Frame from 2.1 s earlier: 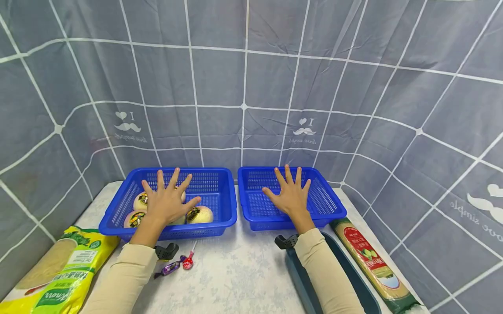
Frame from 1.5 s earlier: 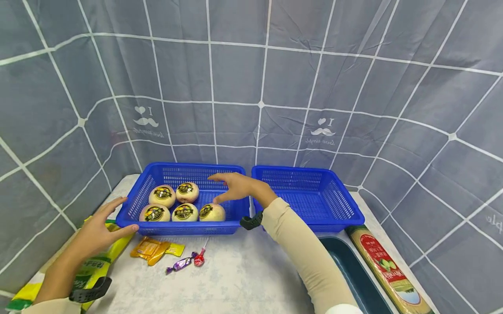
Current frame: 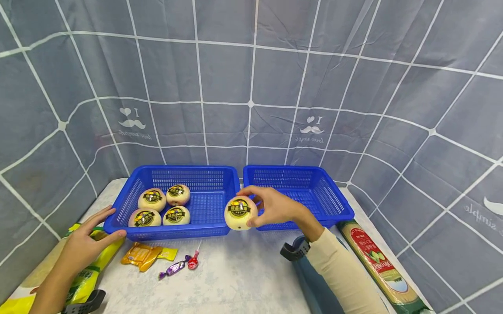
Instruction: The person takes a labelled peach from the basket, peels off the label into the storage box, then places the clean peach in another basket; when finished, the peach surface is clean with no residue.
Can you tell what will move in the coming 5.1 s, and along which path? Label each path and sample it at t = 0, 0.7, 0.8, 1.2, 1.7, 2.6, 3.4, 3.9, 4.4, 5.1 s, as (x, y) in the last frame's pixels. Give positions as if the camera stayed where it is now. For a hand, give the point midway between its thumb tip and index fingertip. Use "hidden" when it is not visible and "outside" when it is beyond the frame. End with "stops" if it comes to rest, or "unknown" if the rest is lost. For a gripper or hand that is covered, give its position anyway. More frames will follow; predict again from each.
pink and yellow peach: (240, 213) (248, 272) (248, 273) (254, 272) stops
black and gold label: (239, 208) (245, 267) (246, 267) (256, 266) (256, 266) (256, 267) (310, 255) (306, 261) stops
left hand: (116, 219) (115, 220) (115, 220) (114, 220) (148, 223) (250, 271) stops
right hand: (239, 213) (246, 271) (247, 271) (254, 270) (254, 256) (256, 262) (307, 249) (302, 255) (301, 255) (302, 262)

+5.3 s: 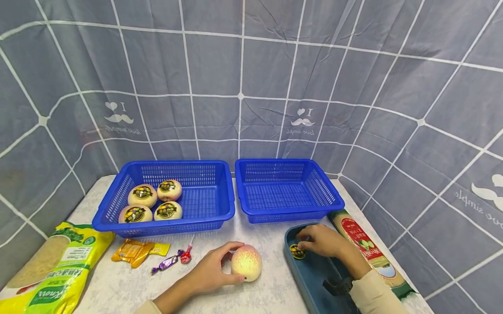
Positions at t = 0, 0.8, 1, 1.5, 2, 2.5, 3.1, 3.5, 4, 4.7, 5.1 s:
pink and yellow peach: (246, 263) (259, 202) (266, 169) (269, 186) (267, 202) (260, 201) stops
left hand: (243, 263) (255, 201) (262, 169) (267, 185) (264, 202) (259, 197) (181, 184) (101, 214) (101, 220) stops
right hand: (295, 243) (334, 201) (335, 202) (335, 202) (335, 202) (336, 202) (336, 200) (300, 169) (186, 185) (159, 215) (160, 209)

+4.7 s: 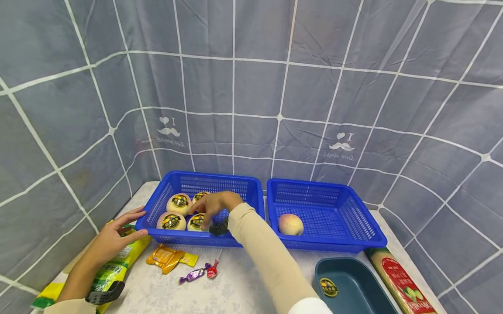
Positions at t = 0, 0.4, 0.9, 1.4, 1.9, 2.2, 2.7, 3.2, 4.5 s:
pale yellow peach: (199, 223) (200, 217) (233, 213) (274, 273) (275, 286) stops
black and gold label: (197, 222) (199, 211) (235, 207) (276, 267) (277, 280) (276, 281) (276, 282) (276, 280) (346, 280)
left hand: (143, 222) (144, 222) (144, 222) (143, 221) (142, 220) (143, 219) (173, 229) (263, 284) (272, 287)
right hand: (193, 223) (195, 217) (228, 213) (268, 272) (270, 286) (271, 287) (274, 279) (276, 278) (342, 275)

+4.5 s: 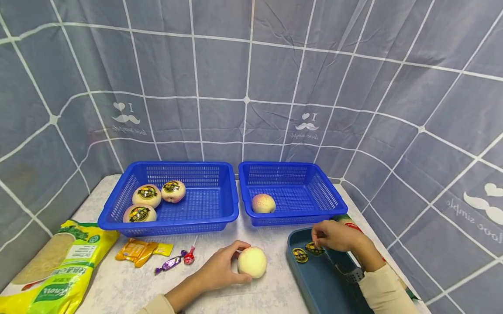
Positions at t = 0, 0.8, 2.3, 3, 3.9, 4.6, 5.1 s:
pale yellow peach: (252, 263) (252, 262) (258, 243) (267, 170) (263, 190) (257, 191) (257, 191)
left hand: (250, 265) (249, 264) (256, 242) (266, 170) (259, 189) (241, 185) (129, 201)
right hand: (312, 244) (316, 244) (337, 205) (338, 207) (337, 207) (336, 207) (291, 174)

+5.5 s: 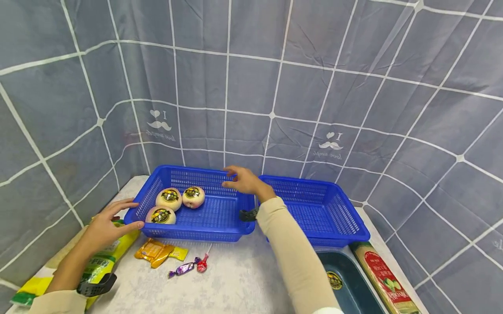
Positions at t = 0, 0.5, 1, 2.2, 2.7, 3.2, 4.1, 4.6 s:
cream peach with pink blush: (193, 197) (194, 197) (195, 201) (262, 253) (262, 274) stops
black and gold label: (192, 192) (192, 193) (193, 197) (267, 249) (264, 270) (261, 270) stops
left hand: (137, 214) (136, 215) (137, 216) (137, 214) (137, 214) (137, 214) (217, 252) (265, 278)
right hand: (220, 179) (191, 197) (190, 202) (258, 254) (257, 276) (256, 277) (259, 269) (263, 268)

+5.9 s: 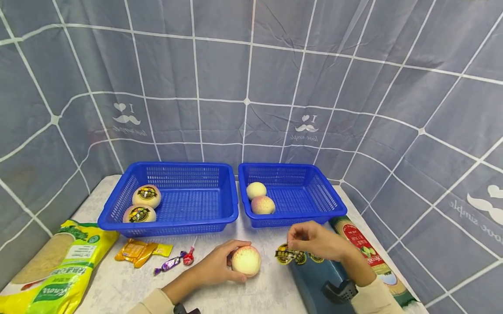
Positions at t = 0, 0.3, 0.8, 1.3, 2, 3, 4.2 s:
cream peach with pink blush: (246, 261) (246, 260) (246, 260) (245, 260) (246, 261) (271, 204) (288, 208)
black and gold label: (286, 255) (313, 263) (308, 276) stops
left hand: (246, 262) (246, 261) (246, 261) (246, 261) (246, 261) (270, 204) (287, 209)
right hand: (286, 248) (313, 256) (305, 270) (306, 270) (331, 204) stops

